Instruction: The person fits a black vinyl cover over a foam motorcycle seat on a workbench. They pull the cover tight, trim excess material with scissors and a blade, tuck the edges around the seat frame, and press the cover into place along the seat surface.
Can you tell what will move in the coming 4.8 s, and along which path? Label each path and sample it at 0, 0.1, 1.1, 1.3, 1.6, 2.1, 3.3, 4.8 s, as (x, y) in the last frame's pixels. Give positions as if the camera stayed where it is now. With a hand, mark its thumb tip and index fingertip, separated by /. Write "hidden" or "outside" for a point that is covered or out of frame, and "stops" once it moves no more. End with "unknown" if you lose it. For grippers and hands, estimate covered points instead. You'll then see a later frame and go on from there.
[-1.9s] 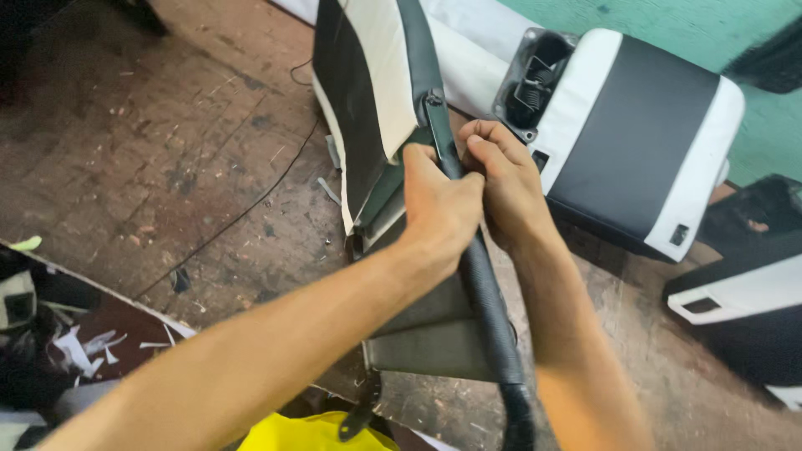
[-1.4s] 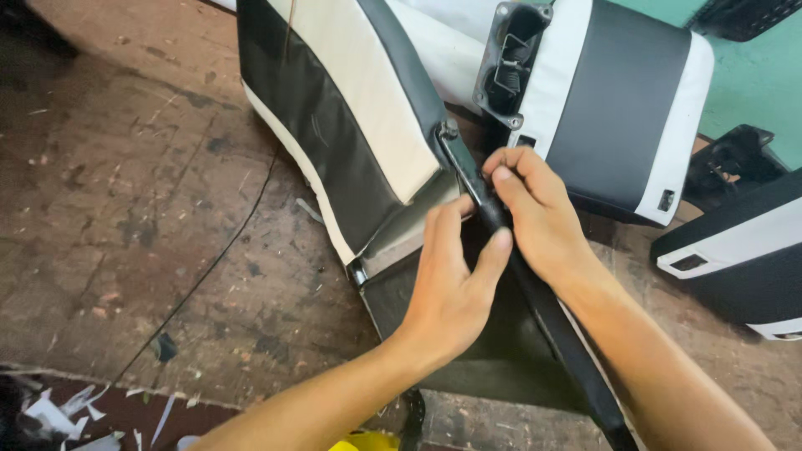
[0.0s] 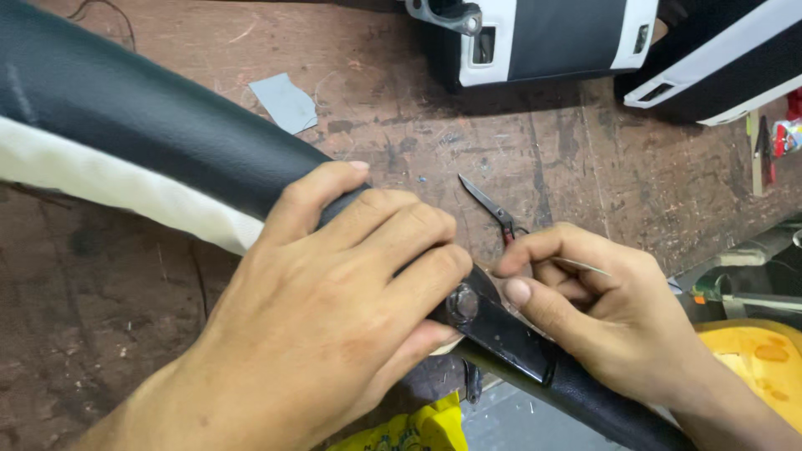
black and white vinyl seat with metal frame: (301, 200) (290, 200) (306, 224) (304, 212) (301, 243) (308, 245) (327, 254) (347, 227)
curved needle with brown thread: (579, 266) (580, 271) (545, 298) (547, 298) (539, 301) (542, 270) (507, 268) (484, 245)
left hand: (451, 347)/(467, 265) (448, 349)/(463, 264) (419, 347)/(429, 285) (437, 329)/(445, 269) (446, 307)/(418, 319) (424, 347)/(421, 354) (416, 368)/(413, 377) (434, 342)/(407, 369)
right hand: (520, 290)/(511, 272) (519, 298)/(506, 280) (486, 314)/(473, 260) (473, 285)/(471, 259) (467, 293)/(471, 276) (483, 284)/(463, 255) (465, 270)/(457, 236) (463, 260)/(474, 236)

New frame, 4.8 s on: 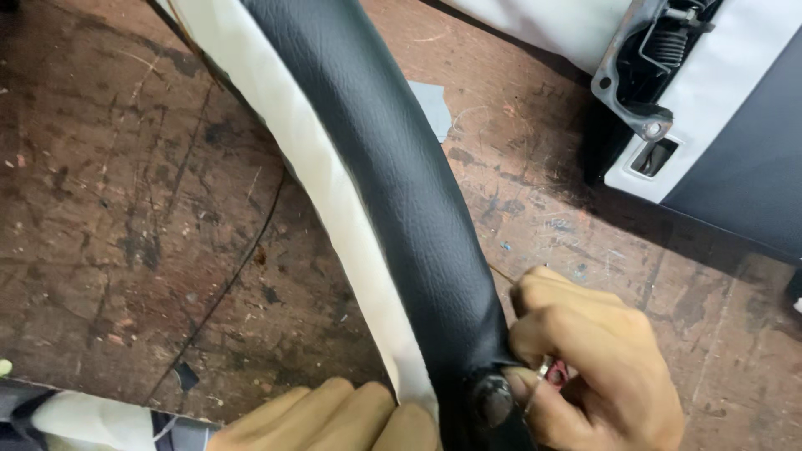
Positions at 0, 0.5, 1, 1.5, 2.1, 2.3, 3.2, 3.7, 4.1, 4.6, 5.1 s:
black and white vinyl seat with metal frame: (414, 263) (413, 263) (410, 264) (414, 270) (419, 268) (423, 264) (429, 248) (424, 237) (430, 258) (426, 275) (430, 286)
curved needle with brown thread: (540, 377) (545, 385) (547, 419) (598, 366) hidden hidden hidden hidden hidden hidden hidden
left hand: (424, 432)/(381, 435) (449, 421)/outside (441, 416)/(409, 434) (424, 416)/(376, 416) (445, 409)/(397, 401) (440, 395)/(411, 394) (463, 384)/(429, 384) (453, 373)/(417, 388) (445, 354)/(412, 351) (428, 430)/(393, 442) (446, 438)/outside
right hand: (506, 376)/(534, 359) (484, 374)/(520, 376) (509, 412)/(541, 414) (589, 349)/(540, 345) (520, 264)/(513, 240) (535, 283)/(530, 250) (535, 318)/(556, 313) (516, 322)/(539, 315) (530, 379)/(555, 360) (511, 410)/(543, 410) (502, 407)/(533, 414)

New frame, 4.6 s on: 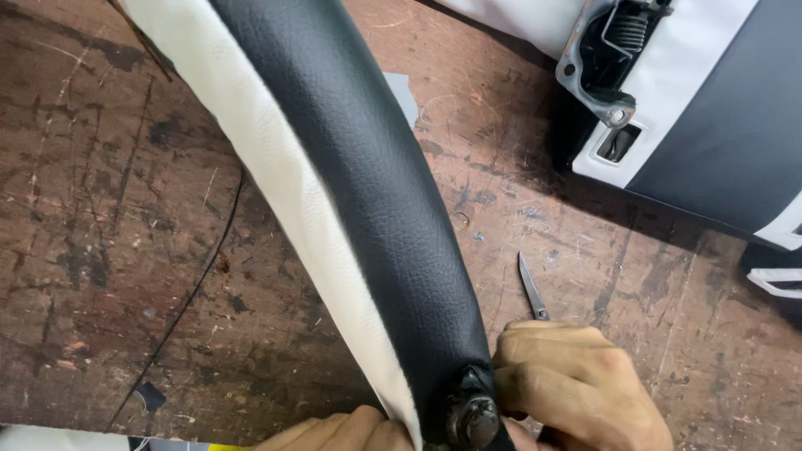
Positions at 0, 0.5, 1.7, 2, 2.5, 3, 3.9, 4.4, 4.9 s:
black and white vinyl seat with metal frame: (395, 276) (397, 291) (337, 235) (339, 228) (347, 278) (381, 287) (395, 259) (392, 281) (366, 287)
left hand: (406, 430)/(372, 445) (419, 447)/outside (417, 436)/(460, 389) (436, 412)/(465, 366) outside (433, 441)/(411, 429) (473, 396)/(459, 395) (470, 404)/(468, 425) (481, 411)/(450, 425)
right hand: (483, 416)/(515, 411) (474, 413)/(505, 416) (469, 430)/(480, 437) (474, 422)/(480, 422) outside outside/(445, 423) (504, 371)/(506, 349) (524, 376)/(578, 343) (500, 390)/(498, 393)

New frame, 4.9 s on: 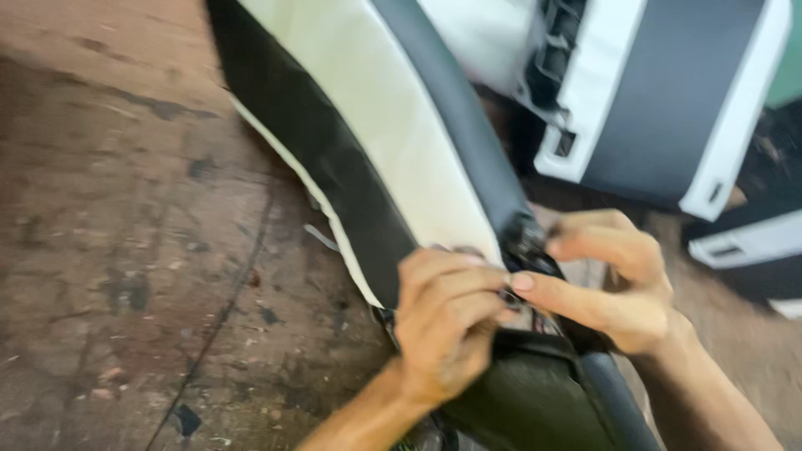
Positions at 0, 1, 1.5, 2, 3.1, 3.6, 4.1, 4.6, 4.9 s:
black and white vinyl seat with metal frame: (420, 225) (414, 200) (408, 210) (427, 249) (396, 218) (416, 243) (422, 271) (398, 277) (382, 281)
left hand: (518, 297)/(501, 298) (481, 303)/(467, 293) (483, 321)/(481, 301) (403, 228)/(400, 142) (491, 132)/(450, 107) (489, 127)/(460, 100) (473, 153)/(438, 138) unknown
right hand: (526, 293)/(529, 276) (525, 274)/(518, 263) (517, 284)/(496, 268) (506, 292)/(491, 281) (489, 287)/(477, 279) (529, 277)/(549, 253) outside/(584, 411) outside/(462, 376) (408, 394)/(451, 342)

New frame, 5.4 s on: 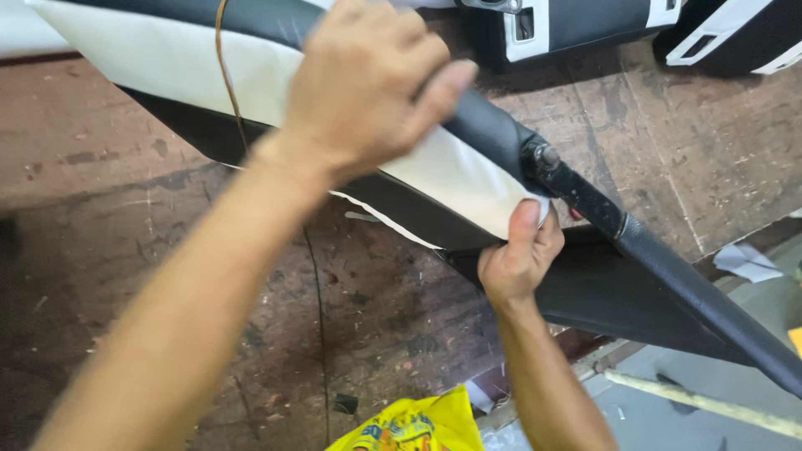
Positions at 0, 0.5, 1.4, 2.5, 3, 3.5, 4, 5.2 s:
black and white vinyl seat with metal frame: (451, 194) (430, 182) (443, 190) (443, 183) (440, 195) (445, 202) (447, 210) (471, 180)
left hand: (440, 64)/(406, 71) (323, 7)/(283, 27) (494, 96)/(452, 104) (366, 127)/(376, 19) (354, 140)/(356, 32) (483, 221)/(491, 131) (467, 235)/(492, 136) (504, 202)/(482, 129)
right hand: (532, 204)/(511, 184) (488, 223)/(521, 208) (487, 212)/(510, 192) (533, 192)/(528, 169) (540, 196)/(536, 172) (528, 211)/(536, 184) (513, 222)/(533, 205) (535, 208)/(548, 183)

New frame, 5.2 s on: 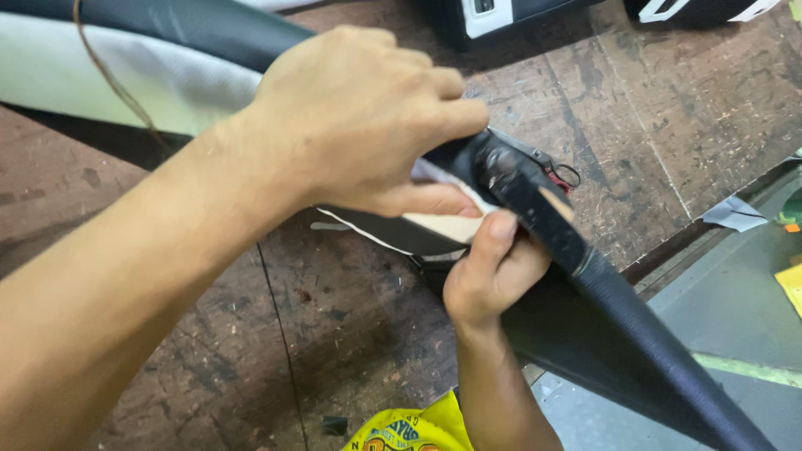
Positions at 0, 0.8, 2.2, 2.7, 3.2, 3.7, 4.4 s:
black and white vinyl seat with metal frame: (420, 200) (390, 173) (463, 129) (413, 161) (346, 238) (329, 235) (336, 224)
left hand: (465, 216)/(432, 131) (302, 95)/outside (338, 139)/(332, 141) (305, 203)/(284, 199) (311, 324)/(254, 332) (281, 324)/(241, 312) (319, 236)/(282, 188)
right hand: (502, 217)/(516, 184) (546, 177)/(559, 144) (555, 101)/(599, 83) (505, 90)/(520, 72) (391, 141)/(395, 131) (425, 185)/(427, 171) (388, 247)/(394, 259)

